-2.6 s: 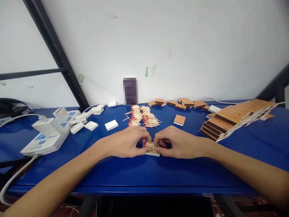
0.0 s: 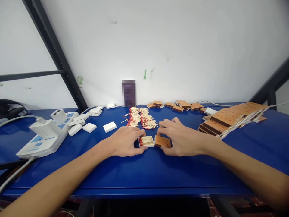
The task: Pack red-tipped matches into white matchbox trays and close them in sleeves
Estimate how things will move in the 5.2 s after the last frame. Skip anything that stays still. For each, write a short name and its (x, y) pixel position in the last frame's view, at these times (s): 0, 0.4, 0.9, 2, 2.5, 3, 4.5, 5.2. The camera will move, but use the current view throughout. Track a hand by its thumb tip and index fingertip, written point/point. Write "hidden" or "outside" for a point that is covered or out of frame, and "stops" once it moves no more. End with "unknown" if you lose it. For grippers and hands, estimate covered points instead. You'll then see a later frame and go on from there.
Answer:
orange matchbox sleeve: (163, 142) (160, 141) (157, 142) (221, 120) (219, 121) stops
white matchbox tray: (110, 127) (110, 127) (110, 127) (110, 128) (124, 146) (127, 146) (144, 149) (144, 149)
left hand: (146, 148)/(141, 141) (146, 147)/(141, 141) (154, 155)/(150, 138) (117, 125)/(111, 125) (131, 138)/(124, 140) (134, 134)/(136, 133) (129, 112)/(123, 120) (120, 111)/(113, 118)
right hand: (162, 147)/(164, 141) (158, 148)/(158, 141) (154, 151)/(153, 141) (219, 124)/(221, 120) (198, 133)/(195, 129) (152, 127)/(150, 121) (152, 129)/(147, 126) (132, 127)/(128, 121)

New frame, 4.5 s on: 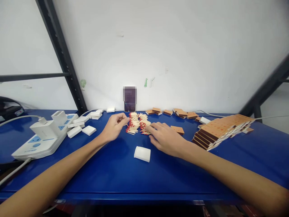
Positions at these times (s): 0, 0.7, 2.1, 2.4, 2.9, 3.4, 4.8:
bunch of red-tipped matches: hidden (130, 130) (130, 131) (131, 135) (132, 140) (133, 140) (144, 143)
left hand: (131, 118)/(125, 124) (121, 116)/(114, 122) (119, 132)/(116, 134) (117, 134)/(114, 136) (116, 137)/(115, 138) (126, 139)/(134, 137) (144, 145)/(149, 142)
right hand: (151, 135)/(147, 132) (132, 132)/(128, 126) (130, 133)/(128, 130) (130, 138)/(127, 135) (139, 145)/(135, 141) (153, 145)/(144, 143) (153, 143)/(155, 146)

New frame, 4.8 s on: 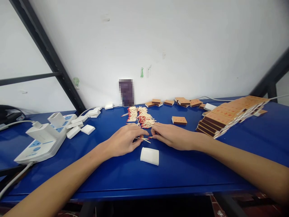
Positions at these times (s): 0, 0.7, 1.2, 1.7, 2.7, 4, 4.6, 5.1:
bunch of red-tipped matches: (144, 138) (143, 136) (148, 136) (153, 135) (149, 139) hidden hidden (149, 139)
left hand: (143, 139)/(149, 136) (143, 135)/(147, 136) (145, 136)/(147, 137) (139, 125)/(146, 118) (147, 135)/(146, 136) (127, 123)/(125, 127) (127, 140)/(126, 141) (127, 140)/(129, 141)
right hand: (153, 136)/(156, 139) (154, 137)/(157, 139) (153, 135)/(154, 138) (155, 132)/(157, 134) (153, 140)/(155, 140) (138, 137)/(138, 139) (141, 139)/(141, 141) (149, 133)/(152, 134)

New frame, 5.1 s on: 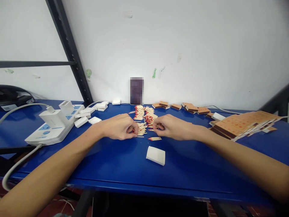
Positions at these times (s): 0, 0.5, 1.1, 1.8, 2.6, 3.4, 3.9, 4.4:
left hand: (133, 136)/(135, 138) (133, 135)/(135, 138) (134, 135)/(134, 138) (145, 139)/(145, 142) (138, 135)/(138, 137) (144, 141)/(142, 142) (158, 145)/(156, 144) (155, 136)/(155, 132)
right hand: (156, 132)/(158, 134) (158, 133)/(158, 137) (157, 137)/(158, 138) (155, 137)/(157, 138) (157, 136)/(160, 136) stops

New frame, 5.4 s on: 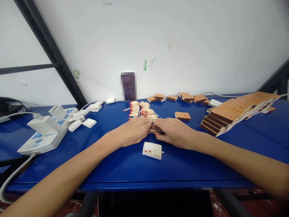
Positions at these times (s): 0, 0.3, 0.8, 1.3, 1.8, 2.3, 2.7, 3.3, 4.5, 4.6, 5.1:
bunch of red-tipped matches: (152, 130) (153, 146) (153, 148) (154, 149) (152, 152) (152, 148) (151, 153) stops
bunch of red-tipped matches: (135, 122) (135, 122) (135, 122) (135, 122) (135, 122) (135, 122) (134, 123) (135, 124) (148, 133) (148, 133) (152, 132)
left hand: (150, 132)/(148, 131) (152, 147)/(149, 149) (150, 159)/(150, 140) (153, 161)/(146, 146) (153, 149)/(148, 147) (129, 118)/(128, 121) (136, 128)/(133, 122) (136, 124)/(133, 126) (143, 137)/(144, 133) (142, 137)/(141, 134) (146, 137)/(146, 137)
right hand: (156, 133)/(158, 133) (157, 151)/(162, 151) (164, 153)/(162, 149) (159, 154)/(161, 152) (157, 159)/(159, 151) (156, 153)/(152, 145) (155, 153)/(151, 145) (155, 128)/(157, 131) (154, 133)/(155, 134) (154, 132)/(155, 134) (156, 128)/(156, 131)

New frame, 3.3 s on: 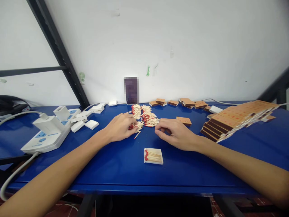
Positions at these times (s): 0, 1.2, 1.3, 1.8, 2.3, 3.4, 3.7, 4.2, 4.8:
bunch of red-tipped matches: (137, 127) (150, 137) (151, 137) (154, 136) (153, 137) (154, 138) stops
left hand: (138, 127)/(134, 129) (145, 140)/(145, 136) (144, 140)/(143, 137) (148, 140)/(147, 140) (147, 140)/(148, 139) (149, 138)/(148, 139) stops
right hand: (156, 131)/(158, 135) (156, 136)/(157, 138) (156, 135)/(157, 137) (157, 131)/(158, 134) (157, 140)/(157, 140) (157, 138)/(153, 140) (157, 138)/(152, 140) (157, 137)/(154, 138) (158, 137)/(156, 140)

